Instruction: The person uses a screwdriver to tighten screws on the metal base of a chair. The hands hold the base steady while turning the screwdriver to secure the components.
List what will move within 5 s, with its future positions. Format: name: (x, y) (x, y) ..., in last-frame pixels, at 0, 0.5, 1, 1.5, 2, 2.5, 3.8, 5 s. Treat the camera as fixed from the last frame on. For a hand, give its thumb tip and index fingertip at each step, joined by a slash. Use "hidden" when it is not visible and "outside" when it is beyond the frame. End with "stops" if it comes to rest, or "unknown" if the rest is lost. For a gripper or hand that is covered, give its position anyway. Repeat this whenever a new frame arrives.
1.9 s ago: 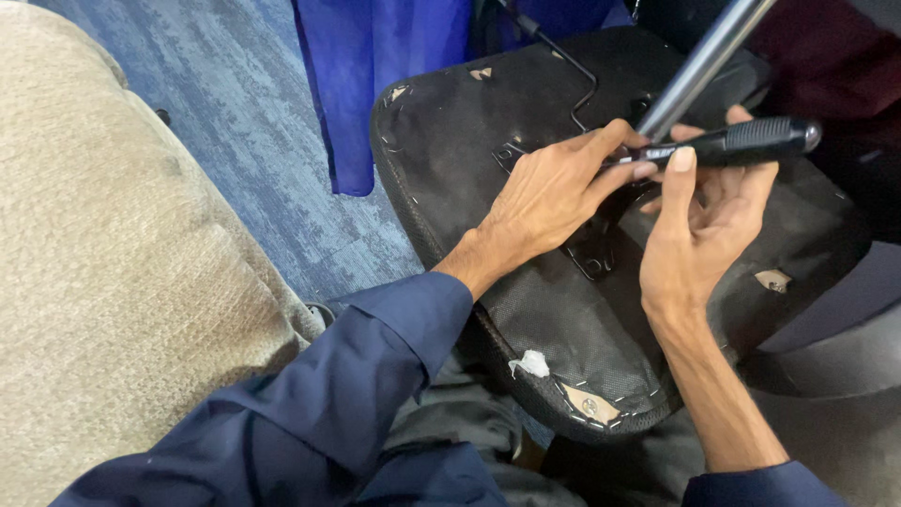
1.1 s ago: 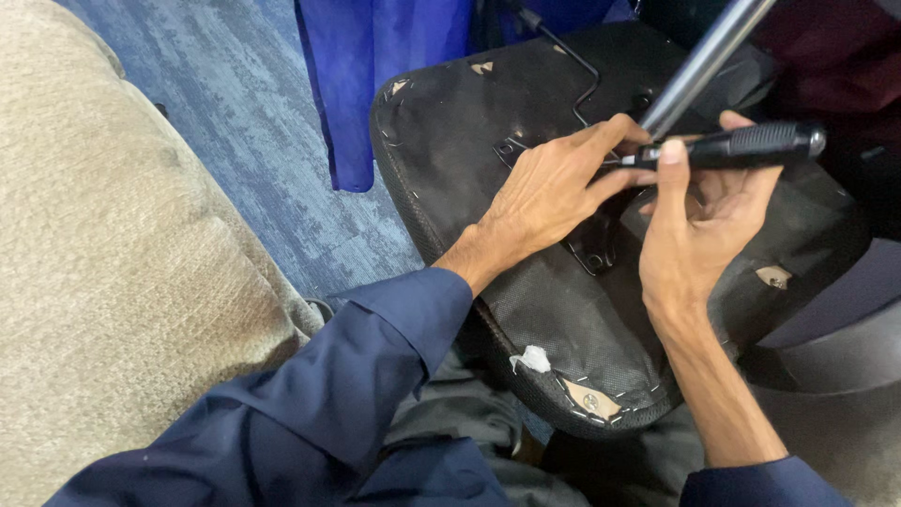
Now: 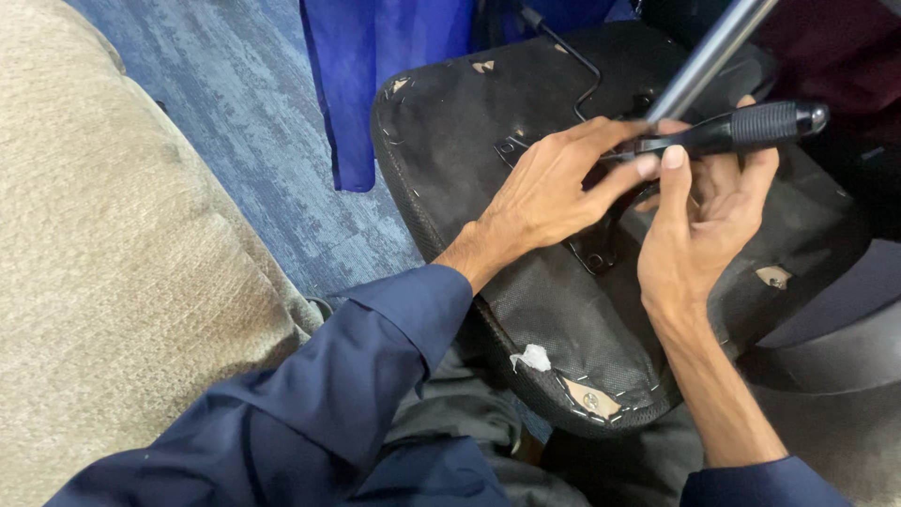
black-handled screwdriver: (719, 134) (717, 133) (717, 138) (716, 149) (715, 154) (715, 149) (712, 153) (715, 139)
right hand: (673, 153)/(741, 116) (671, 153)/(726, 122) (671, 145)/(718, 128) (661, 141)/(710, 122) (666, 138)/(704, 124) (673, 144)/(714, 121) (666, 146)/(707, 127) (671, 146)/(721, 122)

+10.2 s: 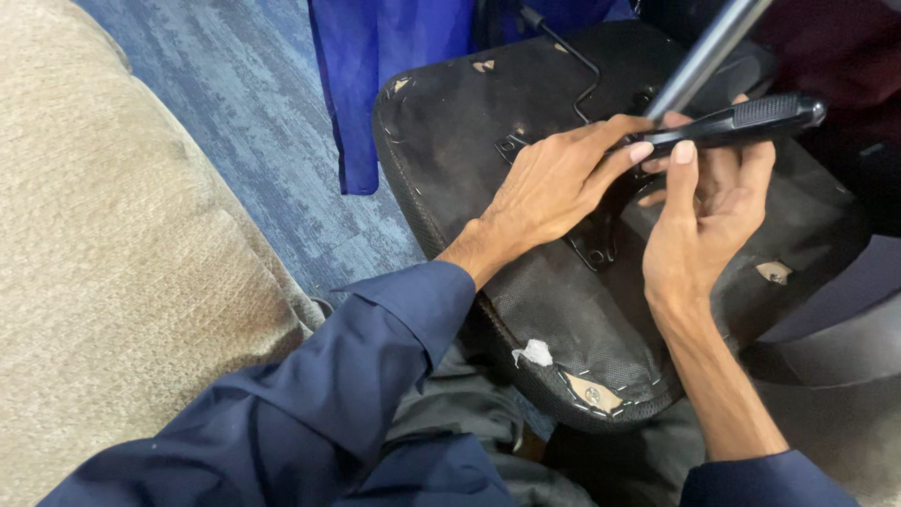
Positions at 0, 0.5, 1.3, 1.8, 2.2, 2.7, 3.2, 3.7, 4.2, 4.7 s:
black-handled screwdriver: (719, 128) (719, 127) (719, 131) (718, 132) (719, 128) (718, 128) (719, 141) (717, 148) (720, 138) (718, 129)

